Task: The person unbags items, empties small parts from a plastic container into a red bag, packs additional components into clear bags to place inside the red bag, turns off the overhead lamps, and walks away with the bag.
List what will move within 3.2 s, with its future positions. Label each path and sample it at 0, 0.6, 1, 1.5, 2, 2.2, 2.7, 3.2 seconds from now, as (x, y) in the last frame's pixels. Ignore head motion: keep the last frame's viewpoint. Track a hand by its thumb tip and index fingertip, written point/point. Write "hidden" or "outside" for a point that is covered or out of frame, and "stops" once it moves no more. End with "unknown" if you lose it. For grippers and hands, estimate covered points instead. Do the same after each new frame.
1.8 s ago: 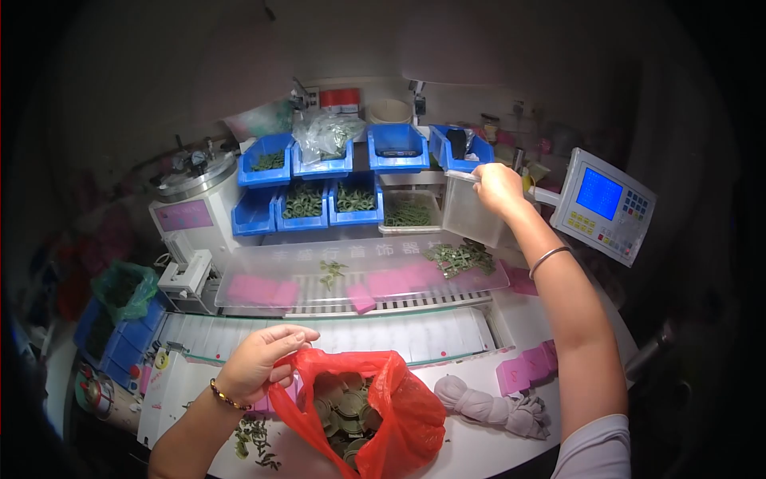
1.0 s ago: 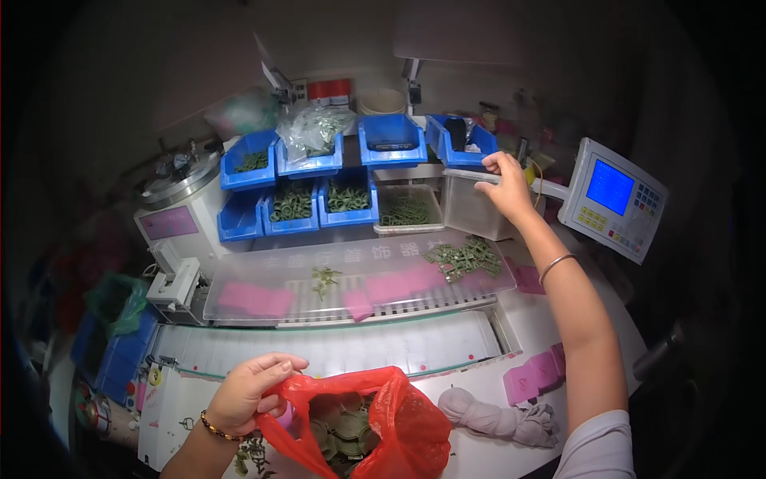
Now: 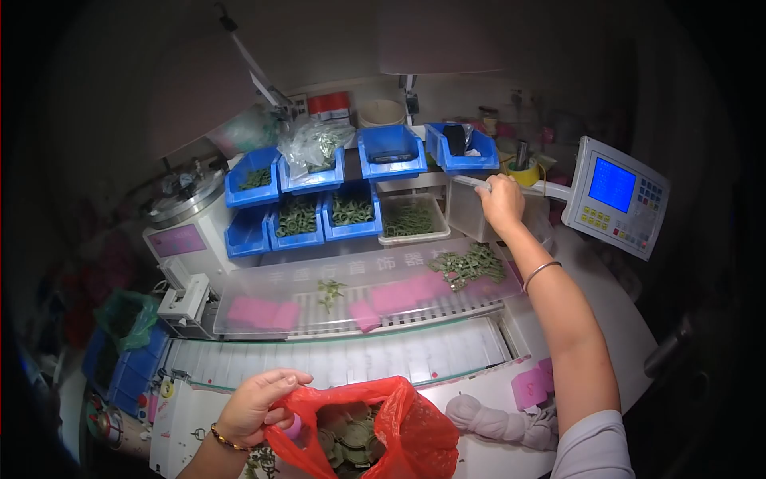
clear plastic container: (473, 211) (463, 206) (485, 200) (481, 199) (482, 209) stops
red plastic bag of green discs: (373, 433) (371, 428) (370, 427) (370, 432) (367, 432) (367, 437) (359, 446) (373, 449)
left hand: (287, 381)/(304, 384) (296, 386)/(316, 387) (296, 387)/(314, 389) (294, 385)/(315, 389) (294, 388)/(313, 389) (293, 388)/(311, 387) (280, 405)/(292, 392) (298, 443)/(304, 434)
right hand: (478, 191)/(487, 188) (464, 185)/(471, 186) (439, 214)/(455, 209) (454, 223)/(465, 217) (454, 227)/(446, 218) (448, 225)/(443, 212) outside (448, 471)/(439, 467)

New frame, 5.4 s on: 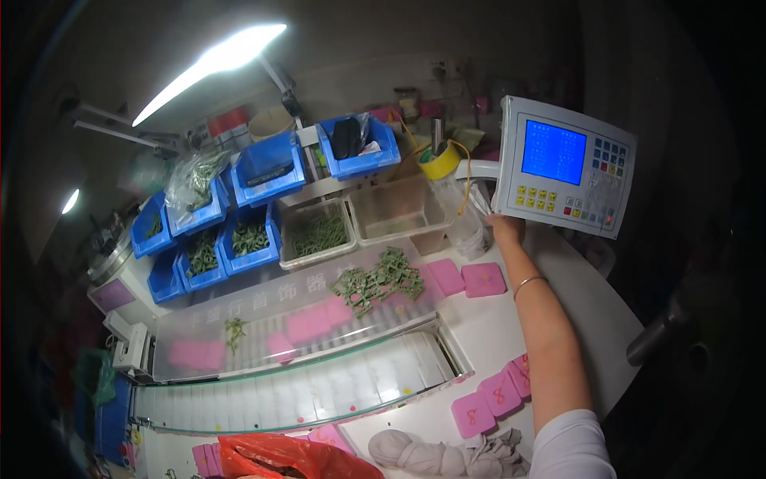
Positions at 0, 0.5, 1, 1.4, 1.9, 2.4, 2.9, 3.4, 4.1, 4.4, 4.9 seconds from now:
red plastic bag of green discs: (293, 461) (299, 470) outside stops
small clear plastic bag: (481, 210) (490, 238) (308, 444) (263, 426) (249, 387) (260, 421) (283, 434) (267, 412) (262, 412) (267, 424) (267, 427)
left hand: outside outside (206, 438)/(192, 395) (201, 419)/(217, 404) (200, 418)/(207, 397) (215, 411)/(224, 388) (239, 423)/(264, 416) (225, 416)/(248, 411) (293, 432)/(285, 427) (274, 433)/(282, 426) (262, 430)/(279, 426)
right hand: (486, 213)/(503, 207) (504, 272)/(514, 270) (406, 461)/(424, 445) (327, 394)/(340, 390) (300, 413)/(315, 407) (314, 461)/(326, 461) (330, 462)/(347, 463) (322, 410)/(334, 408) (278, 427)/(282, 426) (290, 414)/(290, 416) (288, 416)/(287, 417)

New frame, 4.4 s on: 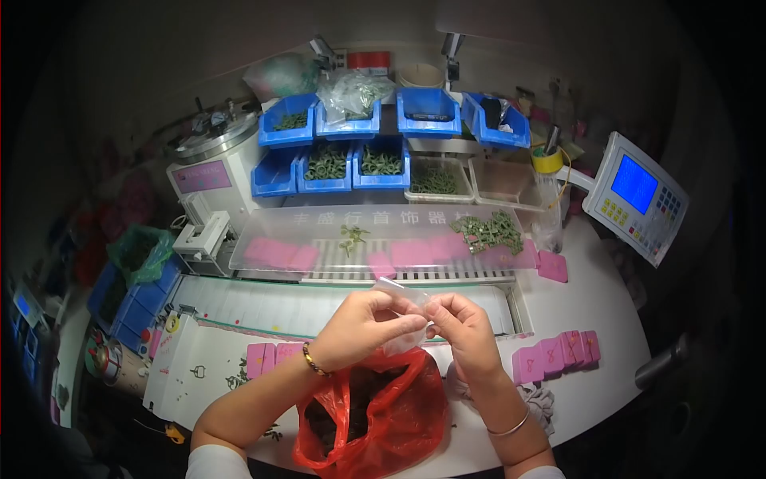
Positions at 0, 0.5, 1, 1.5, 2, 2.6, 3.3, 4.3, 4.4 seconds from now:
small clear plastic bag: (405, 314) (403, 317) (405, 305) (350, 284) (372, 300) (382, 309) (376, 329) (373, 298) (373, 299)
left hand: (418, 319)/(419, 318) (406, 316)/(412, 319) (384, 297)/(393, 297) (318, 251)/(326, 245) (331, 257)/(338, 250) (378, 329)/(384, 312) (346, 329)/(358, 308) (288, 125)/(292, 136) (285, 124)/(290, 134)
right hand: (433, 306)/(427, 310) (433, 306)/(425, 311) (441, 301)/(436, 304) (440, 296)/(454, 289) (429, 291)/(424, 261) (421, 296)/(410, 273) (409, 341)/(395, 337) (411, 292)/(398, 293) (410, 293)/(398, 295)

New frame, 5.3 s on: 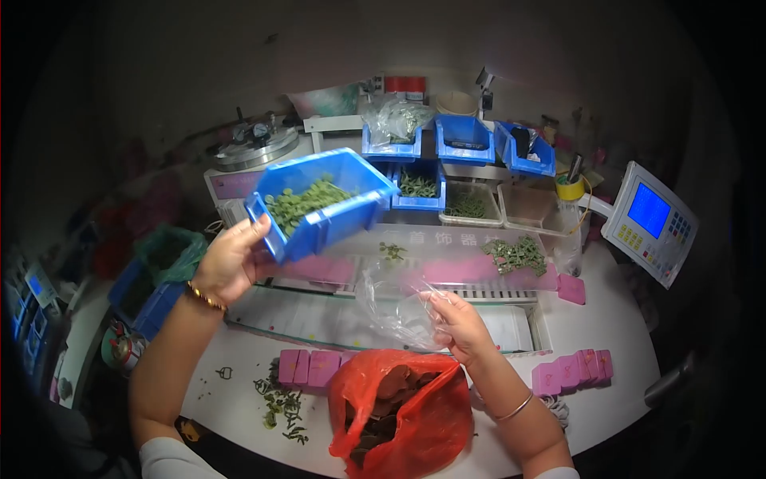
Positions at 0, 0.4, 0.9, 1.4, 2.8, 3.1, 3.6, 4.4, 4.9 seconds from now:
small clear plastic bag: (399, 308) (429, 324) (428, 332) (452, 332) (486, 348) (488, 351) (492, 351) (495, 348) (478, 342)
blue plastic bin: (321, 204) (371, 289) (398, 303) (429, 313) (492, 328) (500, 332) (498, 329) (524, 314) (363, 220)
heap of small green parts: (306, 204) (370, 295) (407, 313) (442, 333) (506, 341) (496, 344) (481, 348) (487, 348) (474, 345)
left hand: (263, 215)/(278, 219) (331, 289)/(333, 290) (378, 301)/(359, 293) (409, 313)/(383, 307) (464, 335)/(446, 324) (463, 350)/(447, 335) (467, 339)/(449, 328) (475, 339)/(472, 323) (297, 209)/(298, 221)
right hand: (435, 298)/(424, 299) (445, 295)/(437, 291) (443, 314)/(433, 303) (458, 317)/(449, 300) (488, 337)/(477, 320) (494, 339)/(482, 321) (495, 344)/(489, 322) (504, 346)/(499, 327) (505, 346)/(500, 327)

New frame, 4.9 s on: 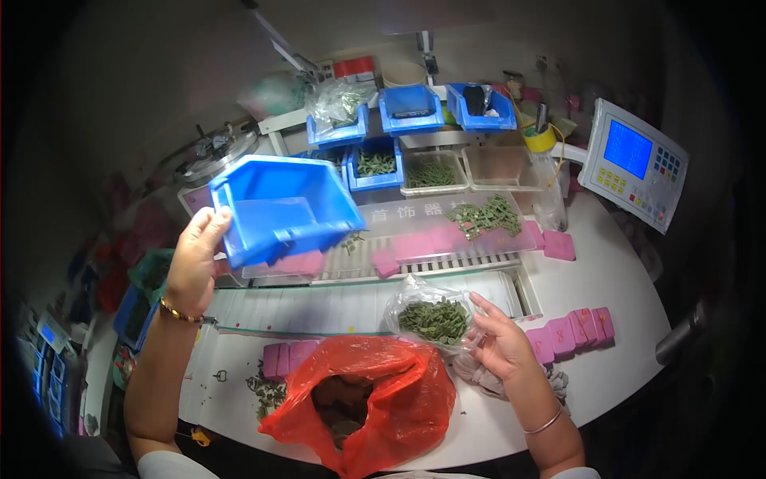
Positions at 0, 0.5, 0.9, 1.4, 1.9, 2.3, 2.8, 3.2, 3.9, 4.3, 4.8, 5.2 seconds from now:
small clear plastic bag: (432, 316) (422, 313) (424, 306) (422, 307) (405, 300) (405, 300) (405, 300) (412, 312) (418, 308) (423, 314) (388, 327) (390, 333)
blue plastic bin: (287, 210) (246, 142) (273, 122) (280, 137) stops
heap of small green parts: (433, 320) (427, 318) (428, 313) (427, 314) (410, 310) (410, 310) (410, 310) (410, 310) (417, 310) (421, 316) (403, 334) (389, 348)
small cluster of green parts: (352, 241) (352, 241) (352, 241) (352, 241) (353, 237) (372, 261) (402, 298) (448, 300) hidden hidden hidden hidden
left hand: (227, 212)/(232, 222) (227, 148)/(235, 156) (266, 120)/(272, 130) (296, 148)/(297, 161) (354, 211)/(358, 220) (370, 224)/(377, 252) (328, 232)/(348, 252) (405, 309)/(386, 280) (387, 283)/(380, 289) (395, 278)/(385, 283) (409, 296)/(402, 299) (380, 310)/(378, 307)
right hand: (477, 316)/(473, 297) (475, 316)/(470, 300) (474, 316)/(468, 303) (476, 317)/(468, 305) (455, 262)/(441, 254) (380, 271)/(361, 271) (399, 275)/(389, 276) (447, 271)/(431, 277) (467, 309)/(485, 283) (476, 320)/(477, 326) (425, 285)/(414, 293) (436, 282)/(425, 289)

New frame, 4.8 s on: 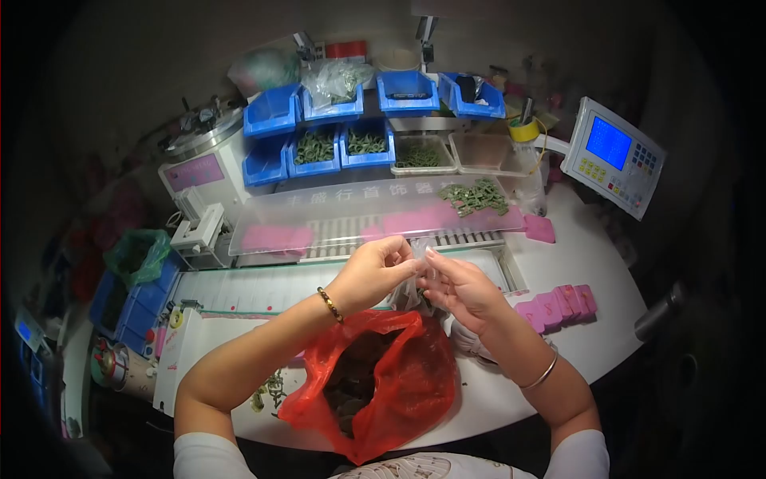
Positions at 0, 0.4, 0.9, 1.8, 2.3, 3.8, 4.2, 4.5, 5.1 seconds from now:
red plastic bag of green discs: (373, 382) (373, 382) (373, 382) (384, 367) (382, 368) (392, 386) (374, 357) (370, 356) (388, 359)
small clear plastic bag: (415, 285) (409, 295) (466, 297) (505, 408) (504, 407) (449, 433) (563, 414) (552, 410) (620, 397)
heap of small green parts: (428, 293) (415, 308) (462, 311) (501, 421) (501, 421) (456, 448) (553, 414) (549, 409) (605, 399)
left hand: (418, 263)/(409, 268) (391, 277)/(386, 275) (345, 432)/(304, 393) (396, 389)/(398, 390) (429, 406)/(422, 367) (470, 333)/(436, 327) (473, 287)/(434, 304) (452, 258)/(406, 298) (448, 255)/(405, 296)
right hand: (433, 252)/(420, 261) (442, 250)/(430, 258) (492, 240)/(485, 241) (518, 377)/(531, 368) (521, 379)/(532, 371) (444, 367)/(428, 356) (413, 312)/(417, 327) (439, 378)/(440, 359) (493, 347)/(482, 355)

